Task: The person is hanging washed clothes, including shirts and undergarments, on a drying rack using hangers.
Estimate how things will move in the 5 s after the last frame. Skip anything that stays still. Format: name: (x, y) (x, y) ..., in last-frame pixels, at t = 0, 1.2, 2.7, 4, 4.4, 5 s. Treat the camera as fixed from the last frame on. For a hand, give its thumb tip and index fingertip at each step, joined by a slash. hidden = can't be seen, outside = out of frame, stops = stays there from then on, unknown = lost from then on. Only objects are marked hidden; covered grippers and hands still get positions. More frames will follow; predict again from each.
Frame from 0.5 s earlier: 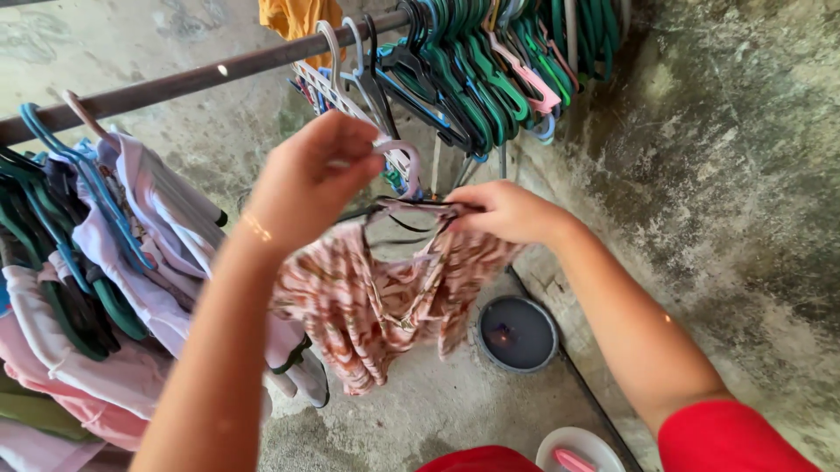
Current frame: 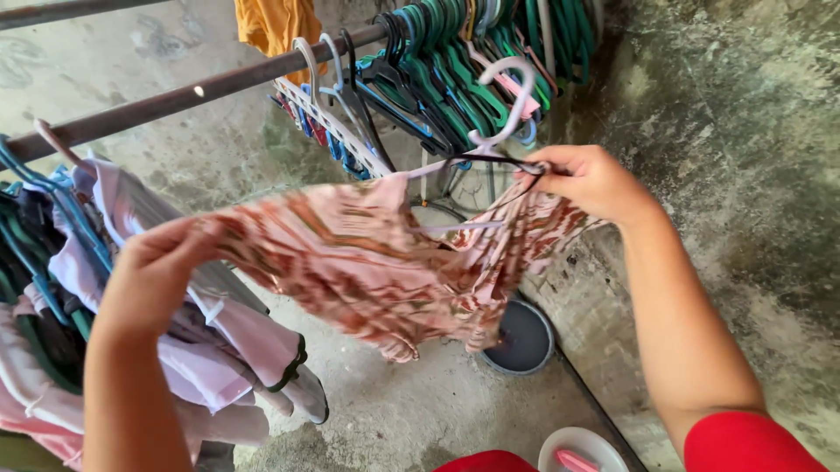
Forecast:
pink and brown patterned top: (387, 269) (329, 248) hidden hidden hidden hidden
lavender plastic hanger: (483, 148) (250, 138) hidden hidden hidden hidden
left hand: (222, 237)/(237, 227) (267, 224)/(243, 207) outside outside outside outside
right hand: (533, 186)/(519, 167) (346, 188)/(357, 188) outside outside outside outside

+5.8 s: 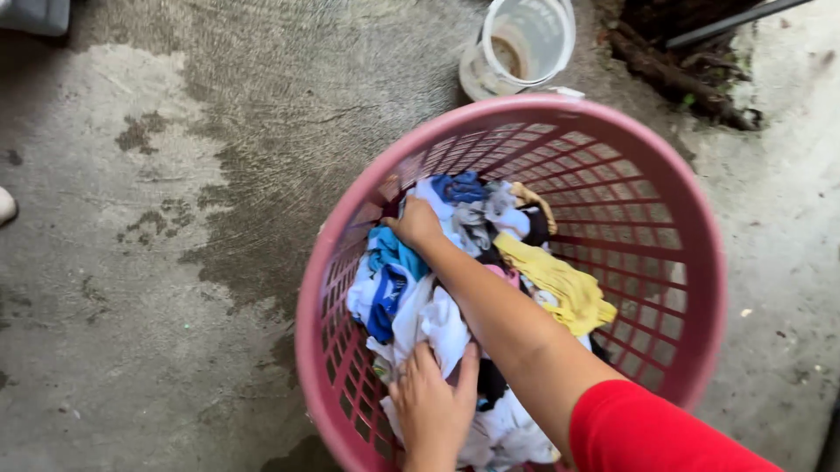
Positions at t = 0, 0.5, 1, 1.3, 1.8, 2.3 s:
maroon garment: hidden (436, 230) (563, 445) outside hidden hidden
light pink garment: (501, 275) (501, 275) (443, 393) (427, 418) outside outside
white garment: (436, 325) (406, 378) outside hidden hidden hidden
left hand: (470, 351)/(429, 346) (405, 412)/(373, 363) outside/(430, 463) outside unknown
right hand: (388, 222)/(402, 213) (469, 266)/(480, 267) outside outside outside unknown

